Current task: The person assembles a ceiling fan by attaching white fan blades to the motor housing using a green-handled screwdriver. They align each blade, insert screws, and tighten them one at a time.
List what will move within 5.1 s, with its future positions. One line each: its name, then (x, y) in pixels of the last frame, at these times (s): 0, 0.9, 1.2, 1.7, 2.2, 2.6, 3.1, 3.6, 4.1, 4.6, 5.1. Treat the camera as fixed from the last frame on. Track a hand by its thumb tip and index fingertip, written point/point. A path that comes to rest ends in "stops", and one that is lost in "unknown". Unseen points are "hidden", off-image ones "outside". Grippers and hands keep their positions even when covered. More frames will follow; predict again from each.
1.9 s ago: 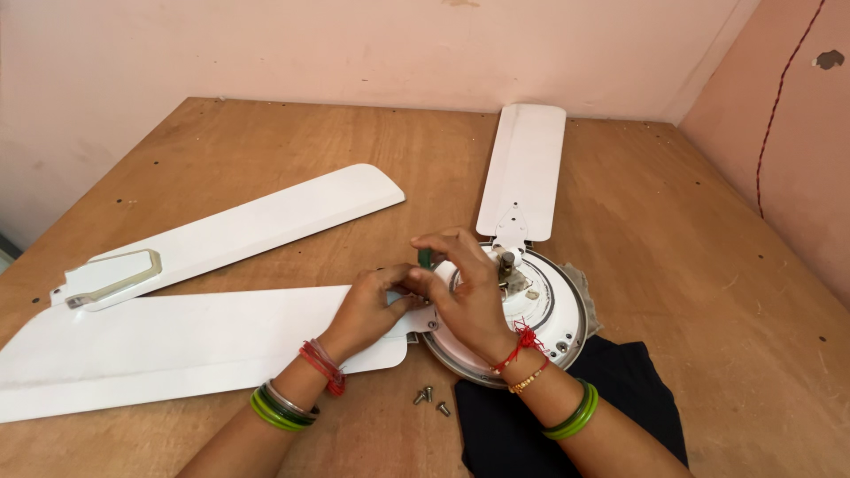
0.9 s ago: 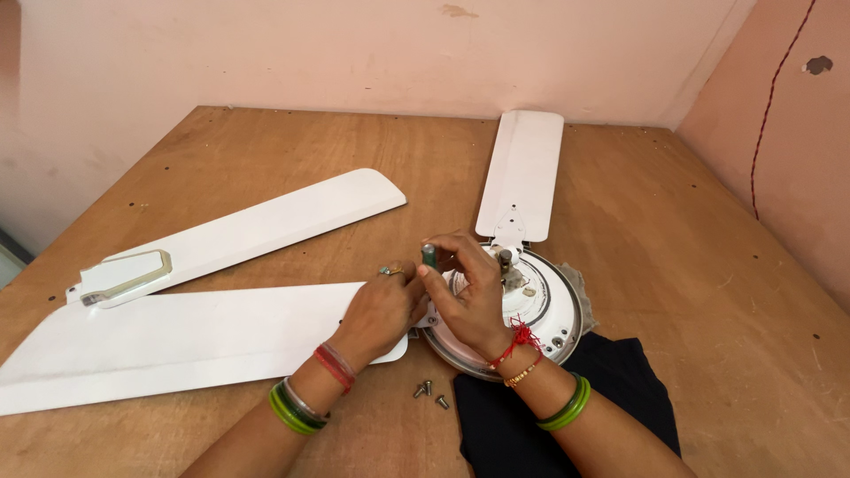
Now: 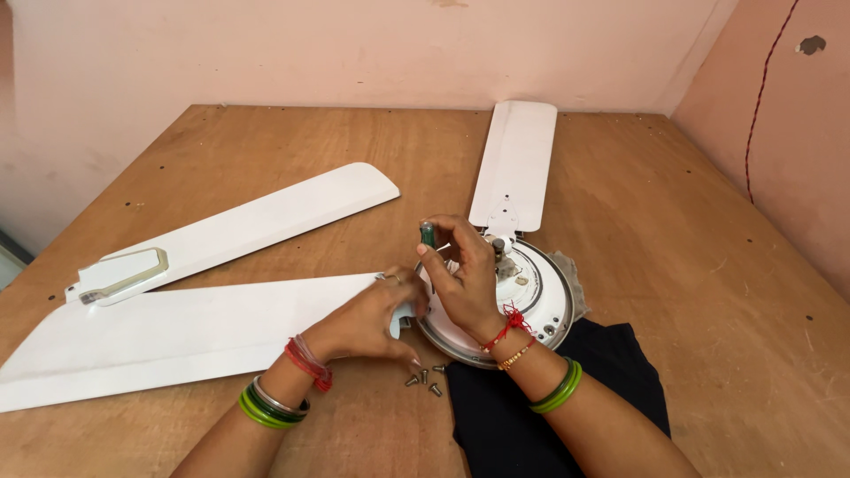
white fan blade: (242, 231) (242, 231) (242, 231) (242, 231) (242, 231) (242, 231) (242, 231) (242, 231) (242, 231) (317, 206) (291, 259)
white fan blade: (197, 336) (158, 310) (199, 256) (173, 285) (154, 257) (222, 201) (191, 194) (245, 204) (254, 207) (254, 214) (227, 268)
left hand: (416, 366)/(422, 316) (388, 299)/(400, 271) (398, 295)/(406, 290) (372, 273)/(381, 253) (359, 297)/(376, 290) (288, 269)/(289, 275) (138, 249)/(60, 255) (112, 267)/(94, 266) (238, 237)/(180, 200) (247, 258)/(201, 220) (236, 324)/(171, 295)

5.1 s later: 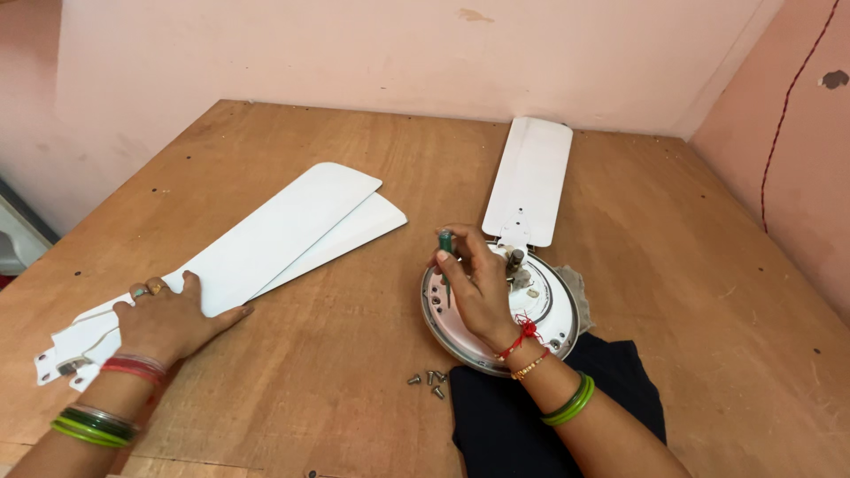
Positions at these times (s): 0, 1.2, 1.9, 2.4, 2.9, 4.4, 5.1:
green-handled screwdriver: (446, 252) (431, 256) (451, 244) (424, 272) (401, 300) (547, 244) (557, 211)
white fan blade: (312, 254) (280, 217) (287, 221) (276, 252) stops
white fan blade: (246, 259) (209, 242) (220, 247) (212, 260) stops
white fan blade: (529, 182) (529, 182) (529, 182) (529, 182) (470, 176) (324, 197) (265, 377)
round fan motor housing: (501, 309) (501, 309) (501, 309) (498, 302) (492, 303) (515, 275) (518, 272)
left hand: (247, 313)/(187, 281) (221, 288)/(172, 258) (234, 299)/(191, 266) (430, 302)/(445, 280) (403, 323)/(410, 311) (373, 236)/(367, 215) (423, 328)/(410, 276)
right hand: (440, 252)/(439, 236) (425, 259)/(423, 243) (445, 245)/(441, 227) (422, 279)/(414, 253) (409, 307)/(397, 282) (523, 251)/(541, 235) (543, 197)/(546, 197)

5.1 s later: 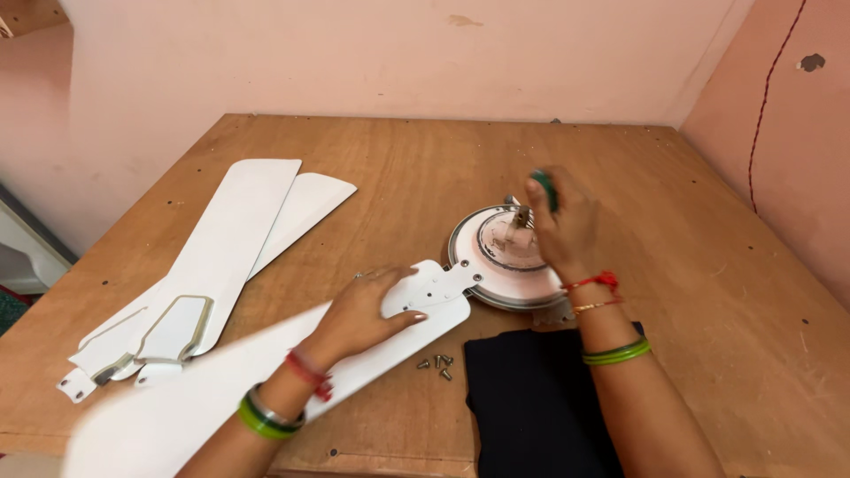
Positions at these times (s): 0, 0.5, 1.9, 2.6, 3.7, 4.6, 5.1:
green-handled screwdriver: (547, 194) (467, 242) (523, 211) (554, 204) (455, 236) (452, 244) (451, 247)
white fan blade: (272, 372) (274, 377) (284, 246) (250, 289) (246, 299) (241, 298) (243, 290)
round fan motor housing: (513, 256) (518, 259) (516, 269) (513, 284) stops
left hand: (424, 316)/(409, 267) (431, 356)/(415, 276) (370, 273)/(378, 259) (409, 315)/(403, 267) (446, 324)/(438, 258) (425, 314)/(434, 262) (425, 313)/(434, 260)
right hand: (532, 181)/(536, 182) (465, 247)/(464, 239) (529, 210)/(518, 225) (550, 201)/(549, 220) (453, 242)/(455, 206) (446, 247)/(448, 214) (440, 254)/(443, 225)

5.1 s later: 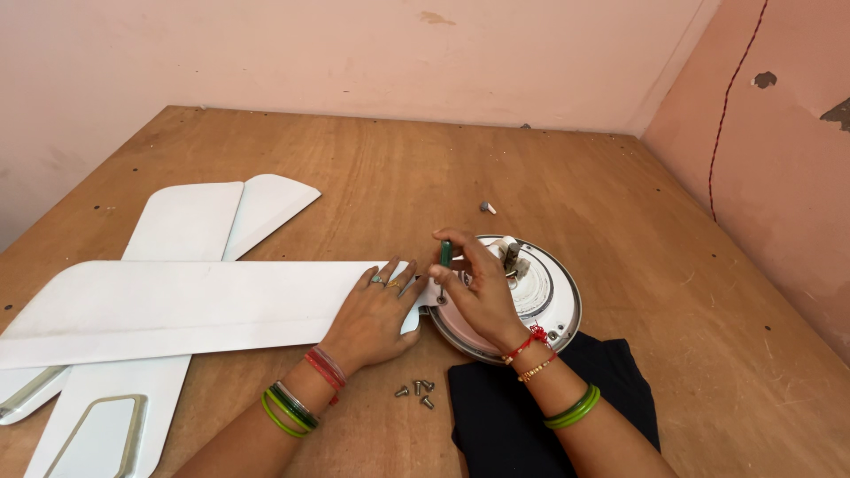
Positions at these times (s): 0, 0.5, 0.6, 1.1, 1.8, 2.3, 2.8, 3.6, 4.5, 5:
right hand: (433, 269)/(436, 238) (445, 260)/(440, 229) (434, 267)/(441, 233) (447, 258)/(444, 230) (440, 264)/(442, 238) (448, 258)/(440, 231) (431, 271)/(436, 234) (436, 272)/(440, 246) (448, 255)/(447, 226) (439, 236)/(444, 220)

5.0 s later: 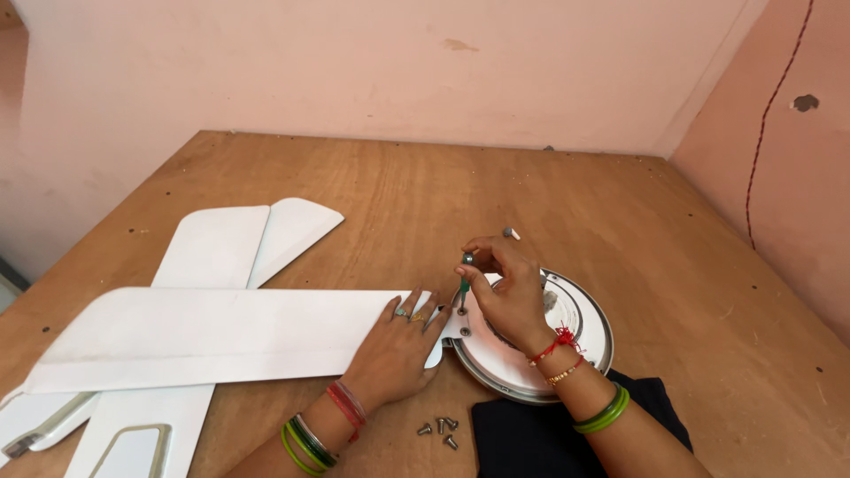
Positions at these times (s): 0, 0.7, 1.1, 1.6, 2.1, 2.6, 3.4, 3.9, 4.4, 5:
left hand: (435, 364)/(444, 305) (434, 359)/(443, 304) (432, 362)/(442, 304) (431, 359)/(443, 304) (431, 349)/(442, 303) (431, 352)/(442, 304) (435, 352)/(442, 303) (434, 354)/(442, 305) (436, 341)/(434, 275) (409, 322)/(435, 268)

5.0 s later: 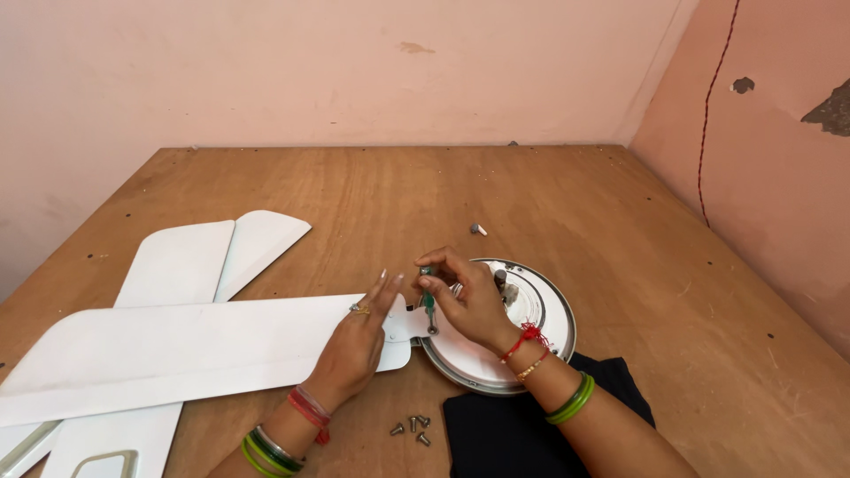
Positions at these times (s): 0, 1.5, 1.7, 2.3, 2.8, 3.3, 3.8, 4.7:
green-handled screwdriver: (428, 292) (430, 295) (428, 293) (423, 295) (413, 301) (407, 297) (403, 300) (415, 297)
white fan blade: (201, 352) (191, 347) (190, 346) (182, 373) (185, 373) (179, 369) stops
round fan motor housing: (498, 325) (498, 325) (498, 325) (498, 325) (479, 323) stops
left hand: (375, 328)/(395, 272) (407, 345)/(408, 308) (409, 359)/(410, 308) (385, 374)/(409, 315) (376, 380)/(402, 318) (412, 321)/(421, 300) (413, 321)/(405, 323) (415, 323)/(409, 322)
right hand: (423, 280)/(420, 264) (416, 303)/(428, 267) (413, 300)/(414, 267) (418, 296)/(417, 264) (409, 307)/(401, 275) (402, 310)/(404, 277) (401, 314)/(398, 275) (402, 317)/(399, 272)

